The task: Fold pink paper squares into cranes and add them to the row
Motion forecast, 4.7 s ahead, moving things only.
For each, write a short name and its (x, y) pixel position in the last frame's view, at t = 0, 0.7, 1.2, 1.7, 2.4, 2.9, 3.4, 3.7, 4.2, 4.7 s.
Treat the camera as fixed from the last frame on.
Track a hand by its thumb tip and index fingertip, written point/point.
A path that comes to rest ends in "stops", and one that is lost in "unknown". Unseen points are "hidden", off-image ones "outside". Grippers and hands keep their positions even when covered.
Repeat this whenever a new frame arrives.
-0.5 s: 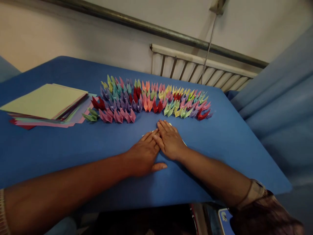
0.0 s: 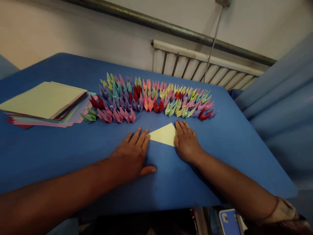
pale yellow paper square: (166, 134) (161, 135) (164, 135) (168, 134) (166, 136) (167, 136) (166, 134) (163, 135) (171, 136) (177, 137)
left hand: (156, 169)/(150, 138) (168, 159)/(158, 131) (166, 166)/(160, 136) (177, 163)/(169, 134) (173, 165)/(172, 139) (158, 147)/(152, 132) (169, 169)/(169, 141) (159, 157)/(149, 133) (167, 167)/(165, 139) (166, 166)/(164, 140)
right hand: (176, 137)/(176, 124) (166, 132)/(164, 130) (168, 131)/(167, 131) (174, 132)/(171, 128) (169, 127)/(165, 125) (174, 125)/(172, 123) (173, 125)/(171, 123) (171, 127)/(167, 125) (187, 139)/(182, 129) (156, 138)/(153, 126)

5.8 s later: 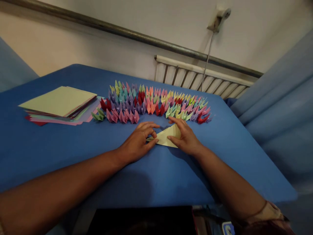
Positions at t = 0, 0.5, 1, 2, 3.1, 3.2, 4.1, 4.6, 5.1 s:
pale yellow paper square: (166, 136) (168, 134) (167, 145) (167, 145) (165, 140) (165, 140) (162, 141) (160, 146) (160, 145)
left hand: (156, 140)/(156, 141) (154, 145)/(155, 148) (164, 160)/(165, 163) (155, 153)/(161, 148) (157, 148)/(160, 134) (158, 148)/(160, 133) (159, 141)/(157, 143) (159, 142)/(155, 146) (158, 140)/(155, 145)
right hand: (169, 137)/(167, 120) (188, 140)/(184, 141) (178, 153)/(168, 148) (185, 155)/(177, 152) (171, 145)/(177, 136) (171, 145)/(176, 138) (167, 140)/(172, 148) (165, 144)/(173, 151) (165, 143)/(171, 151)

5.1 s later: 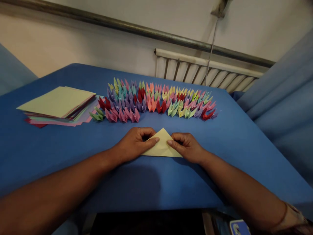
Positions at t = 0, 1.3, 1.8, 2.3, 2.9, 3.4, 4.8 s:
pale yellow paper square: (162, 144) (166, 135) (164, 131) (162, 131) (161, 131) (167, 130) (167, 132)
left hand: (160, 140)/(157, 145) (158, 135)/(154, 138) (156, 133)/(156, 133) (172, 172)/(172, 144) (158, 162)/(153, 135) (175, 167)/(172, 138) (178, 157)/(171, 129)
right hand: (167, 142)/(174, 150) (174, 133)/(175, 133) (167, 147)/(162, 141) (167, 150)/(162, 144) (165, 149)/(160, 141) (188, 148)/(186, 143) (168, 121)/(167, 121)

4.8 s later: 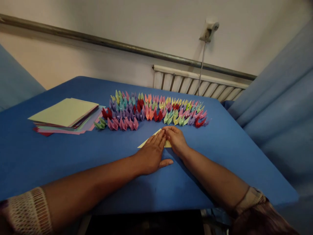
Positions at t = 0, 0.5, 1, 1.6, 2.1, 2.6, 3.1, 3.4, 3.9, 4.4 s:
pale yellow paper square: (164, 139) (176, 142) (159, 143) (163, 138) (159, 139) (164, 137) (163, 137) (162, 137) (162, 138) (159, 132)
left hand: (174, 162)/(167, 136) (164, 165)/(161, 141) (164, 164)/(162, 137) (165, 166)/(162, 141) (147, 171)/(140, 147) (169, 166)/(167, 140) (160, 142)/(156, 128) (159, 143)/(156, 126) (159, 142)/(160, 131) (158, 132)/(155, 130)
right hand: (165, 129)/(163, 129) (153, 143)/(153, 130) (151, 149)/(155, 133) (169, 143)/(170, 129) (171, 142)/(167, 129) (174, 142)/(170, 128) (183, 137)/(177, 130) (175, 137)/(171, 132) (172, 137)/(168, 134) (180, 129)/(173, 124)

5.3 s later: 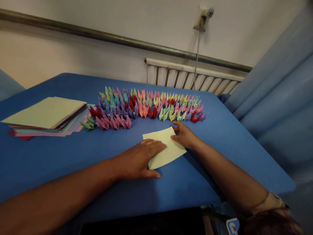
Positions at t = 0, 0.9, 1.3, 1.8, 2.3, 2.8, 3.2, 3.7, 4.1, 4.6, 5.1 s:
pale yellow paper square: (165, 146) (160, 139) (160, 137) (159, 137) (161, 138) (160, 137) (161, 138) (160, 140) (160, 142) (158, 134) (158, 131)
right hand: (171, 138)/(171, 123) (171, 143)/(167, 134) (168, 138)/(169, 123) (165, 140)/(165, 127) (173, 138)/(169, 129) (166, 139)/(172, 131) (166, 140)/(172, 130) (166, 140)/(171, 132) (167, 142)/(171, 137) (166, 136)/(171, 134) (164, 133)/(163, 134)

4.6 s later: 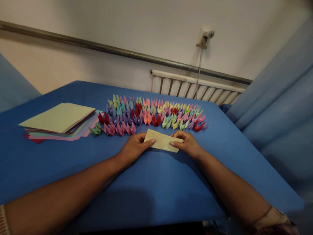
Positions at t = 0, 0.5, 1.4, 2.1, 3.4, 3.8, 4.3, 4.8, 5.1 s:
left hand: (158, 141)/(158, 137) (157, 139)/(157, 137) (154, 137)/(150, 141) (155, 137)/(152, 138) (157, 139)/(157, 137) (156, 140)/(157, 137) (156, 139)/(155, 137) (156, 140)/(153, 138) (155, 144)/(153, 133)
right hand: (170, 144)/(175, 142) (169, 141)/(167, 141) (172, 137)/(170, 139) (173, 136)/(169, 137) (175, 135)/(173, 139) (172, 138)/(171, 139) (172, 138)/(171, 139) (170, 137)/(174, 141) (173, 143)/(176, 145)

